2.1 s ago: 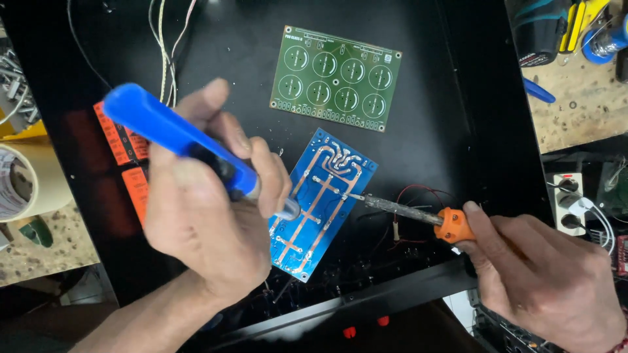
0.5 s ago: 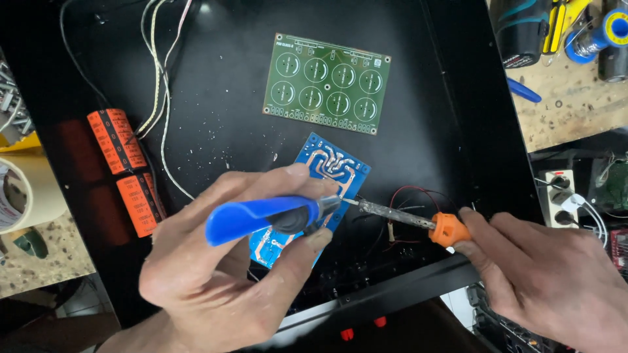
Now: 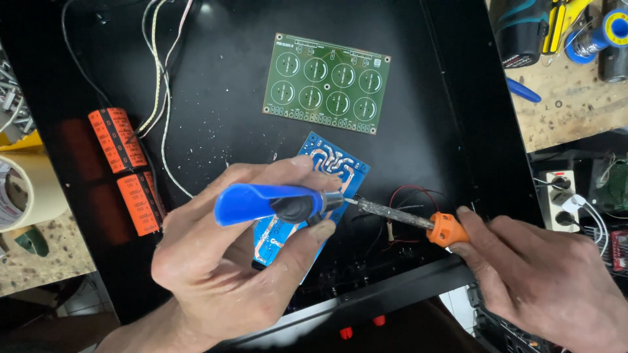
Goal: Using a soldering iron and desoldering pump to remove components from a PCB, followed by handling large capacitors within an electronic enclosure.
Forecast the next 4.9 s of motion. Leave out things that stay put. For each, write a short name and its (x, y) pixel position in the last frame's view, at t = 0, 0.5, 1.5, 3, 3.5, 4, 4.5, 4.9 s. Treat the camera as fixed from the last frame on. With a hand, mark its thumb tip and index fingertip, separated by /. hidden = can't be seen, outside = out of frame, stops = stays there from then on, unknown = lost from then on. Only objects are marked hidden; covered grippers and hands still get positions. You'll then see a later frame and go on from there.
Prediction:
blue and silver desoldering pump: (292, 206) (182, 160) (196, 150) (217, 135) stops
orange-handled soldering iron: (444, 229) (513, 209) (442, 231) outside outside hidden hidden hidden
blue circuit board: (312, 204) (312, 204) (312, 204) (340, 194) (319, 203) (309, 202) (322, 227) (343, 258)
left hand: (331, 214)/(302, 177) (263, 179)/(234, 137) (224, 171)/(214, 91) (346, 241)/(291, 141) (322, 230)/(278, 140) (322, 212)/(288, 136) (334, 232)/(311, 137) (373, 246)/(336, 162)
right hand: (464, 256)/(461, 219) (535, 240)/(534, 230) (457, 250)/(460, 218) outside outside unknown

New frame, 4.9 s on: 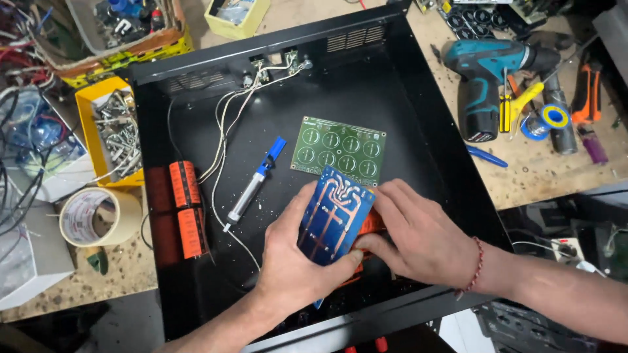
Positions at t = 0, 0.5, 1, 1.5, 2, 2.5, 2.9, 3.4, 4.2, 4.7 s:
blue circuit board: (332, 227) (342, 218) (346, 219) (282, 190) (305, 206) (321, 196) (348, 194) (365, 224) (259, 224) (327, 224)
large orange capacitor: hidden hidden hidden (317, 219) (337, 220) (374, 178) (380, 134) (358, 148) (240, 178) (240, 178)
large orange capacitor: hidden hidden hidden hidden hidden hidden hidden hidden (293, 229) (351, 229)
left hand: (360, 248)/(334, 186) (364, 248)/(313, 177) (362, 251)/(311, 179) (305, 182)/(295, 165) (297, 177)/(309, 185) (328, 240)/(309, 146) (329, 220)/(332, 173) (337, 244)/(366, 186) (275, 260)/(247, 199) (346, 264)/(318, 184)
right hand: (354, 242)/(364, 206) (358, 234)/(368, 209) (360, 246)/(373, 209) (334, 266)/(351, 197) (342, 240)/(354, 193) (384, 185)/(380, 177) (377, 147)/(386, 139) (365, 161)/(355, 119) (304, 193)/(281, 178) (343, 263)/(346, 204)

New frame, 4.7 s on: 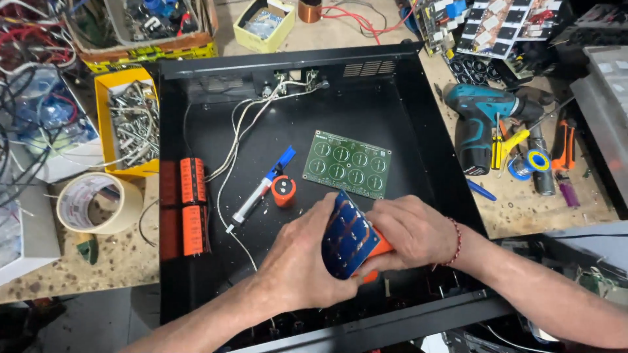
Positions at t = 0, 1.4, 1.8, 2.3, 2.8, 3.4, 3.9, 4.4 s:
blue circuit board: (347, 237) (268, 229) (332, 249) (351, 248) (222, 224) (230, 236) (345, 250) (359, 267)
large orange capacitor: (379, 243) (296, 191) stops
large orange capacitor: hidden (308, 226) (364, 270) (371, 277) (353, 221) hidden hidden (298, 213)
left hand: (366, 278)/(344, 199) (305, 248)/(265, 188) (368, 280)/(335, 223) (356, 301)/(327, 191) (262, 256)/(207, 168) (261, 264)/(219, 173) (372, 303)/(314, 195) (360, 310)/(329, 230)
right hand: (361, 276)/(367, 221) (335, 218)/(313, 183) (352, 295)/(358, 254) (360, 297)/(376, 265) (346, 241)/(343, 205) (326, 230)/(318, 197) (355, 281)/(334, 220) (354, 275)/(342, 256)

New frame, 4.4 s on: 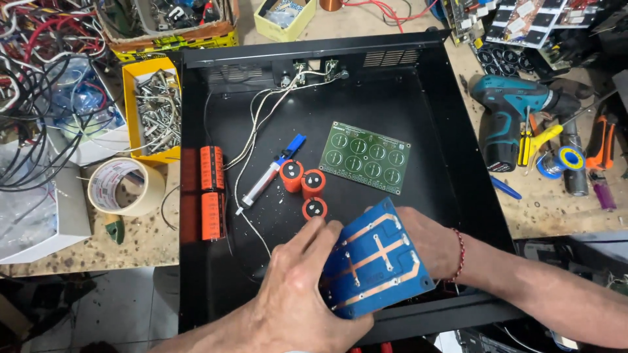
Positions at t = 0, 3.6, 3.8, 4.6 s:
blue and silver desoldering pump: (271, 173) (281, 105) (316, 117) (319, 145)
orange-handled soldering iron: hidden hidden (527, 217) (448, 247)
blue circuit board: (373, 263) (354, 245) stops
left hand: (373, 306)/(344, 225) (278, 129)/(275, 108) (279, 129)/(302, 152) (325, 176)/(315, 133)

